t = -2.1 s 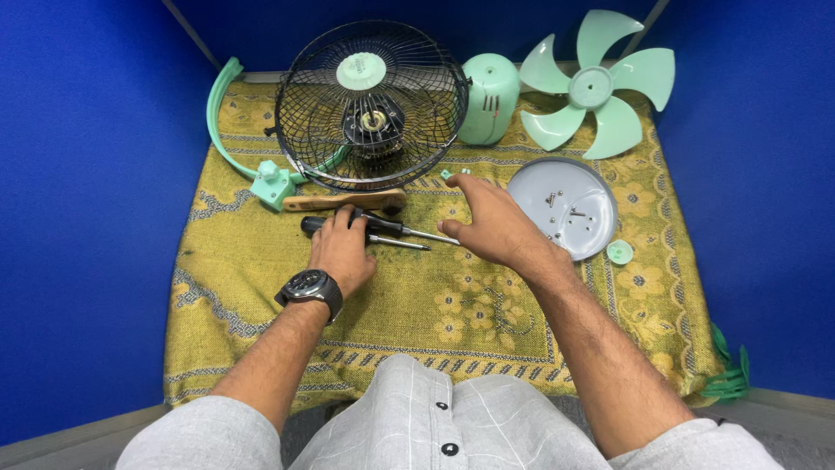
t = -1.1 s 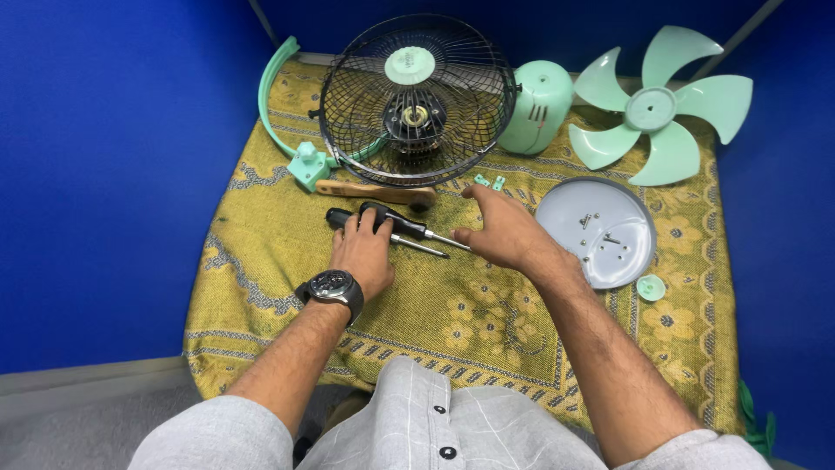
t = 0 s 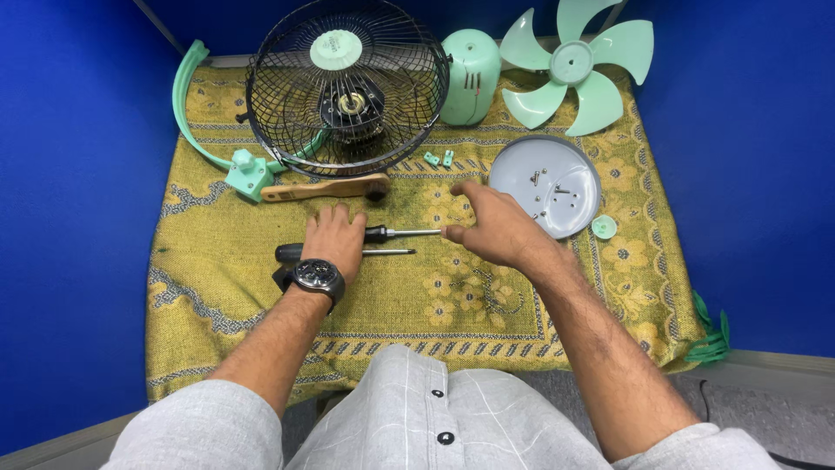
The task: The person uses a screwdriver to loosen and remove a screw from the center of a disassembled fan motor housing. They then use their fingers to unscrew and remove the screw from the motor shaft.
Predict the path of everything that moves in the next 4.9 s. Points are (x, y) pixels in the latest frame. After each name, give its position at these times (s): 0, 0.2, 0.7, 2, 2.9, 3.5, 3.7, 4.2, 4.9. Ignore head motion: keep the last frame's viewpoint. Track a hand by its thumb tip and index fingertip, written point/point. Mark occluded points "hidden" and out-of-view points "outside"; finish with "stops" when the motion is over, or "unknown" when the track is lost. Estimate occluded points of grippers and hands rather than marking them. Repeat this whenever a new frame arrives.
black-handled Phillips screwdriver: (350, 253) (349, 255) (346, 239) (477, 181) (452, 118) (469, 158) (482, 172) (496, 176) (494, 181)
black front fan grille with green badge: (344, 76) (344, 76) (344, 76) (344, 76) (332, 80) (353, 109) (370, 120) (395, 119) (387, 127)
rear fan grille with motor: (351, 108) (351, 108) (351, 108) (351, 108) (339, 111) (355, 134) (371, 145) (394, 145) (384, 150)
curved mint-green fan bracket: (248, 174) (248, 174) (248, 174) (248, 174) (248, 174) (248, 174) (248, 174) (253, 174) (224, 186)
left hand: (347, 242)/(358, 218) (343, 255)/(356, 233) (336, 247)/(338, 235) (391, 205)/(397, 201) (272, 114)/(249, 127) (296, 158)/(264, 142) (312, 166)/(283, 147) (268, 182)/(249, 185) (253, 204)/(221, 175)
right hand: (447, 234)/(458, 192) (446, 241)/(457, 200) (447, 252)/(456, 215) (470, 219)/(468, 211) (421, 102)/(436, 119) (418, 158)/(451, 143) (433, 168)/(461, 162) (446, 163)/(477, 168) (450, 168)/(475, 175)

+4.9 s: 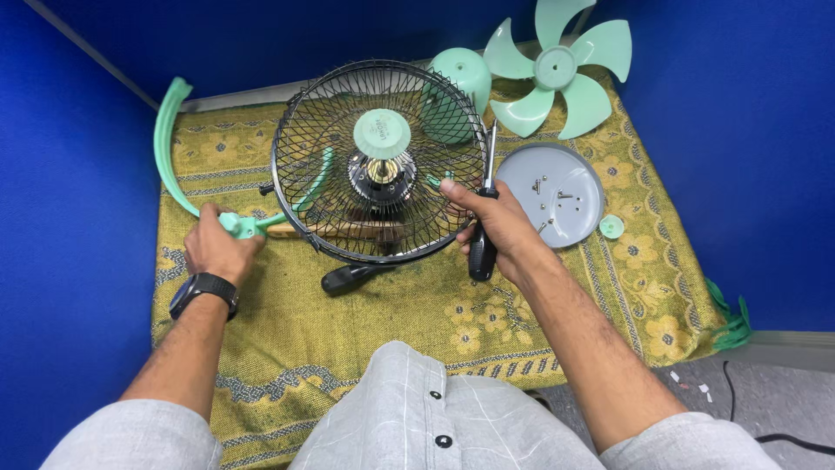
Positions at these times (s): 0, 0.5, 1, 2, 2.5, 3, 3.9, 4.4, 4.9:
black-handled Phillips screwdriver: (488, 193) (488, 194) (489, 193) (546, 225) (648, 210) (744, 194) (736, 205) (759, 211) (692, 196)
black-handled flathead screwdriver: (386, 265) (386, 265) (386, 265) (507, 252) (684, 191) (788, 191) (756, 204) (692, 200) (665, 203)
wooden cleaning brush: (338, 231) (338, 231) (338, 231) (497, 251) (669, 175) (755, 191) (744, 191) (735, 189) (705, 204)
black front fan grille with green badge: (381, 153) (386, 153) (386, 153) (402, 125) stops
rear fan grille with motor: (381, 175) (387, 175) (386, 175) (404, 153) stops
curved mint-green fan bracket: (232, 226) (165, 196) (219, 218) stops
round gray plate with screws: (549, 196) (549, 196) (549, 196) (549, 196) (549, 196) (605, 186) (615, 157) (604, 156) (604, 156)
left hand: (261, 240)/(229, 216) (171, 208)/(169, 189) (311, 260)/(296, 232) (483, 295)/(456, 274) (653, 238)/(609, 202) (591, 238)/(559, 224) (627, 203)/(597, 180) (613, 241)/(589, 229) (524, 244)/(523, 239)
right hand: (444, 186)/(470, 189) (448, 186)/(468, 192) (447, 186)/(472, 189) (510, 220)/(527, 233) (610, 199)/(610, 206) (722, 216)/(745, 206) (723, 222)/(772, 202) (714, 223)/(776, 191) (662, 195)/(666, 200)

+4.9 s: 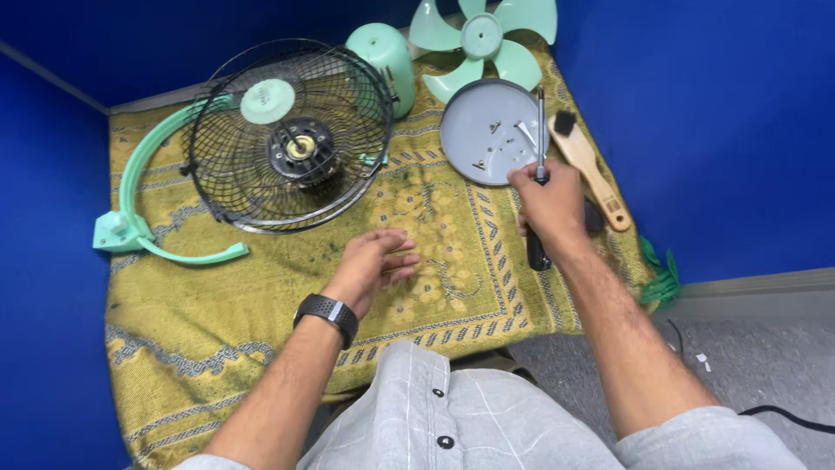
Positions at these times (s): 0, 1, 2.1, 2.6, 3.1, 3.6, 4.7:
black-handled Phillips screwdriver: (540, 176) (374, 194) (338, 141) (211, 121) (265, 154) (326, 137) (330, 155)
black front fan grille with green badge: (284, 123) (271, 145) (228, 113) (128, 116) (49, 146) (106, 175) (127, 189)
rear fan grille with motor: (301, 150) (279, 168) (222, 174) (222, 174) (222, 174) (222, 174) (248, 177)
left hand: (396, 238)/(402, 232) (174, 210)/(183, 208) (125, 158)/(152, 175) (146, 238)/(89, 190) (94, 241)/(119, 251) (79, 233)/(41, 257) (273, 151)/(264, 153)
right hand: (513, 178)/(520, 182) (319, 183)/(378, 161) (283, 149)/(326, 126) (128, 128)/(175, 75) (237, 179)/(255, 152) (328, 169)/(341, 152) (335, 181)/(339, 166)

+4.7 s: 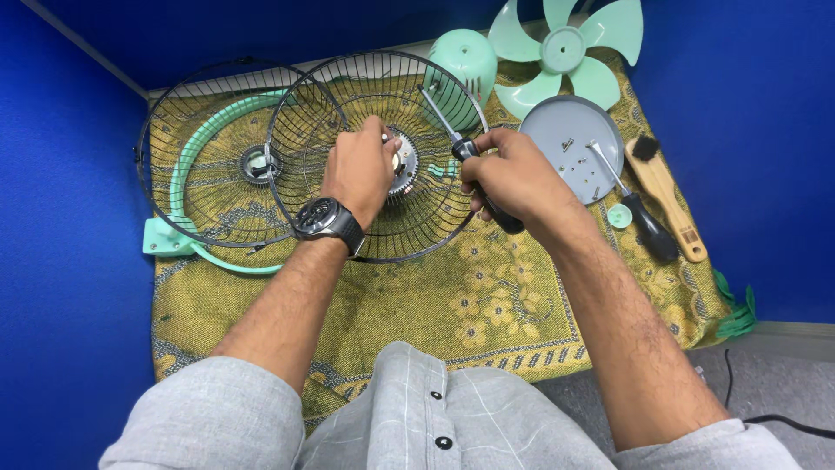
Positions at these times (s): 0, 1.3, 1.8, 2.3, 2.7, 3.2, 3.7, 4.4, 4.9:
black-handled Phillips screwdriver: (463, 148) (469, 186) (462, 188) (461, 187) (437, 180) (431, 178) (437, 182) (444, 174) (441, 191)
rear fan grille with motor: (386, 161) (407, 215) stops
left hand: (398, 138)/(384, 139) (431, 239)/(391, 195) stops
right hand: (467, 173)/(466, 159) (481, 188)/(473, 156) (481, 190)/(468, 167) (479, 186)/(471, 166) (440, 165)/(419, 130) (420, 162)/(405, 123) (431, 175)/(433, 128) (452, 160)/(439, 134) (453, 176)/(448, 146)

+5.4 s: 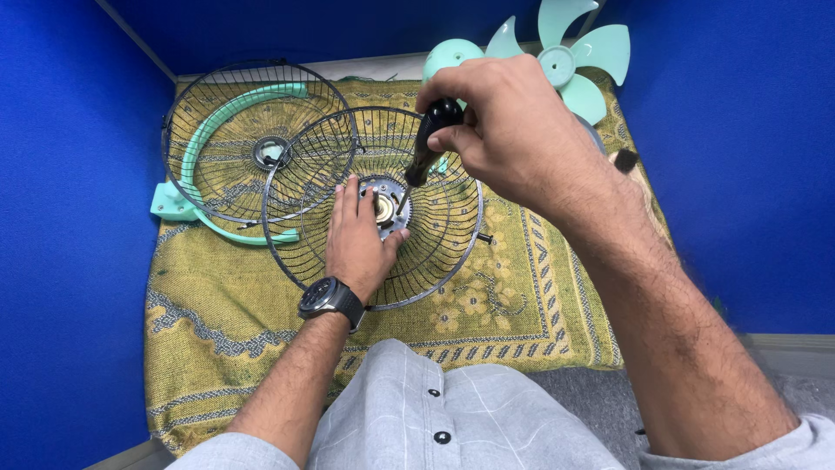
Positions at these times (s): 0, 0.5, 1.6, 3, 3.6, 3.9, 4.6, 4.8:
black-handled Phillips screwdriver: (419, 170) (419, 169) (409, 177) (396, 179) (411, 170) (404, 178) stops
left hand: (404, 234)/(366, 189) (404, 233)/(368, 189) (406, 233)/(368, 188) (391, 254)/(333, 189) stops
right hand: (432, 131)/(426, 106) (431, 139)/(419, 111) (413, 166)/(393, 132) (379, 156)/(396, 123) (413, 150)/(408, 102) (426, 160)/(392, 129) (411, 157)/(402, 128) (392, 142)/(430, 143)

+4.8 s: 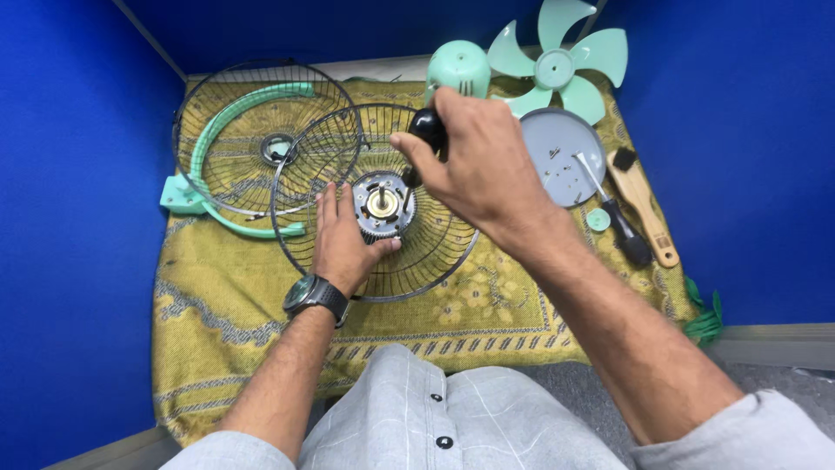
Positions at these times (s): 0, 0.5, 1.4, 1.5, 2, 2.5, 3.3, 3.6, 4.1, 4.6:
right hand: (398, 136)/(437, 137) (418, 154)/(407, 129) (399, 107)/(442, 108) (401, 114)/(448, 111) (407, 154)/(421, 118) (438, 142)/(413, 142) (422, 142)/(394, 111) (394, 144)/(408, 115) (420, 131)/(449, 107) (435, 138)/(475, 128)

